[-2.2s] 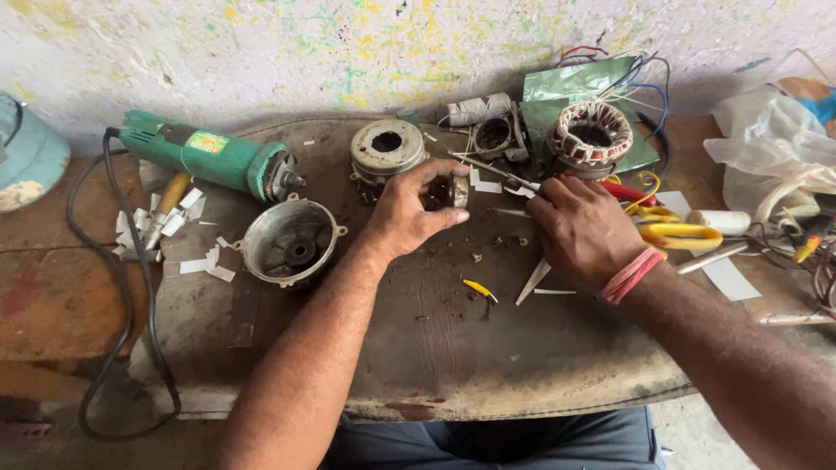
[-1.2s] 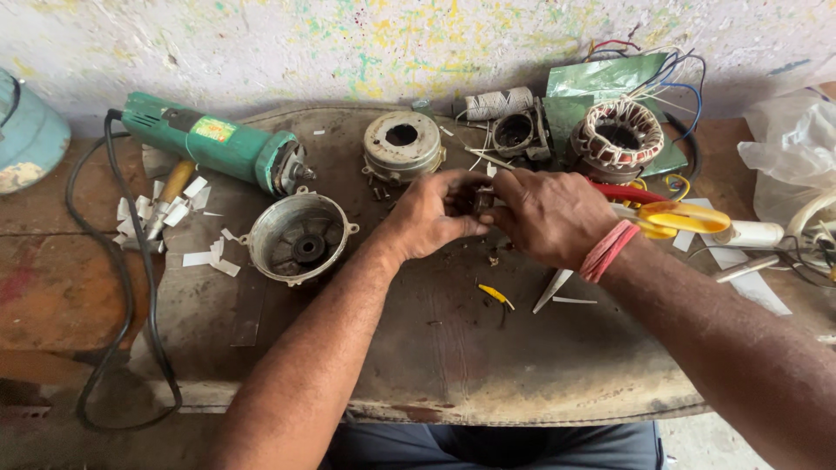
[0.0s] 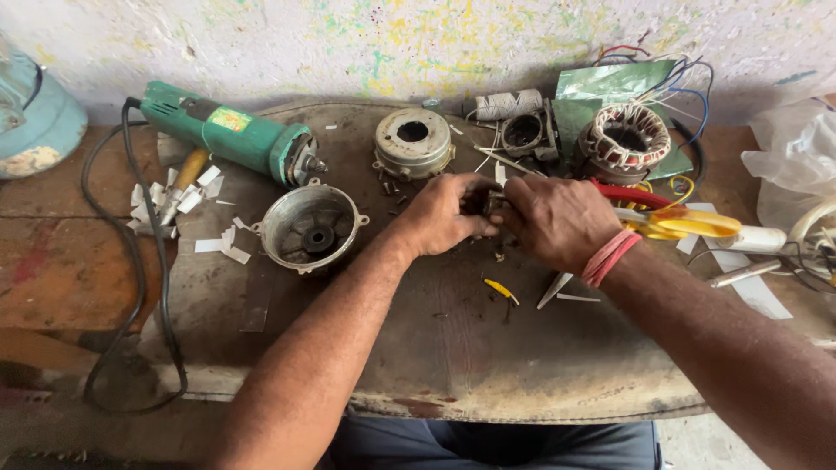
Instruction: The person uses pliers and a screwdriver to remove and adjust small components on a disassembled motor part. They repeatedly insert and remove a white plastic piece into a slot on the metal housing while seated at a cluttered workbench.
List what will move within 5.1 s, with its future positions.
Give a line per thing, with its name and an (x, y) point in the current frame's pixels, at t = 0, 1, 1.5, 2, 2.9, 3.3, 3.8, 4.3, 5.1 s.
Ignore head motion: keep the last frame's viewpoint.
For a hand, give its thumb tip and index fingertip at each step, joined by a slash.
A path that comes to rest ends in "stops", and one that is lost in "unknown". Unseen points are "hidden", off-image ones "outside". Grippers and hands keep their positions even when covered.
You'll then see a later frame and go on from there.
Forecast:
small round metal motor part: (482, 202) (485, 201) (478, 199) (480, 199) (481, 200) (481, 201) (474, 182) stops
yellow-handled scissors: (657, 221) (657, 226) (653, 226) (653, 226) (649, 227) (651, 228) (688, 226) (684, 249) (684, 249)
left hand: (495, 232)/(498, 192) (493, 230)/(500, 184) (492, 229)/(495, 189) (493, 229)/(496, 191) (497, 231)/(496, 196) (495, 232)/(495, 201) (494, 215)/(491, 160) (486, 207)/(490, 153) (485, 211)/(486, 155)
right hand: (505, 214)/(522, 197) (504, 210)/(517, 197) (497, 214)/(515, 192) (496, 212)/(514, 188) (500, 216)/(517, 197) (502, 217)/(519, 198) (529, 211)/(560, 214) (530, 242)/(538, 234) (582, 187)/(558, 158)

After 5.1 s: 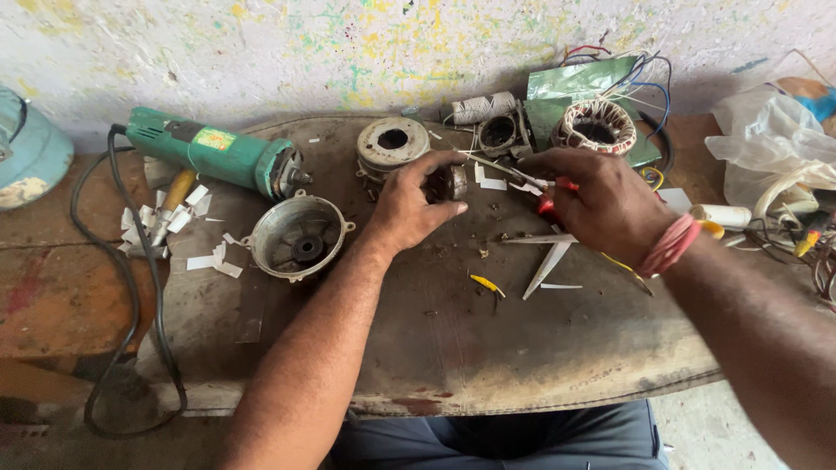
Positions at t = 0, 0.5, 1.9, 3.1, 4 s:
small round metal motor part: (448, 183) (447, 185) (452, 202) stops
yellow-handled scissors: (640, 235) (654, 229) (612, 204) (618, 201) (619, 205)
left hand: (463, 211)/(460, 157) (469, 205)/(466, 165) (472, 232)/(467, 188) stops
right hand: (548, 181)/(524, 156) (546, 259)/(534, 224) (467, 214)/(485, 193) (469, 219)/(494, 194) (476, 220)/(493, 205)

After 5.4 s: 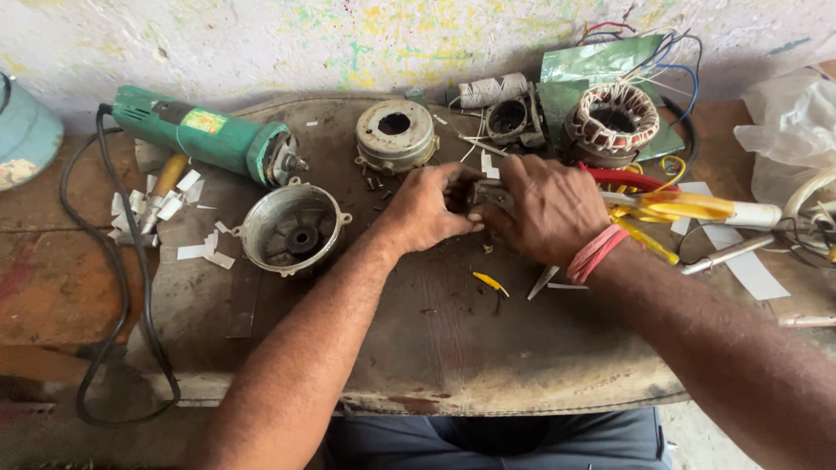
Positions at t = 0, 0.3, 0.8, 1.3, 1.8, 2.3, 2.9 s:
small round metal motor part: (464, 196) (462, 195) (460, 179) (464, 192) stops
yellow-handled scissors: (648, 206) (645, 197) (670, 203) (642, 206) stops
left hand: (481, 225)/(481, 180) (481, 226)/(480, 180) (480, 206)/(482, 151) (480, 218)/(484, 163) (482, 214)/(483, 171) stops
right hand: (482, 213)/(512, 186) (484, 214)/(504, 197) (520, 168)/(529, 159) (474, 204)/(501, 171) (477, 205)/(498, 187) stops

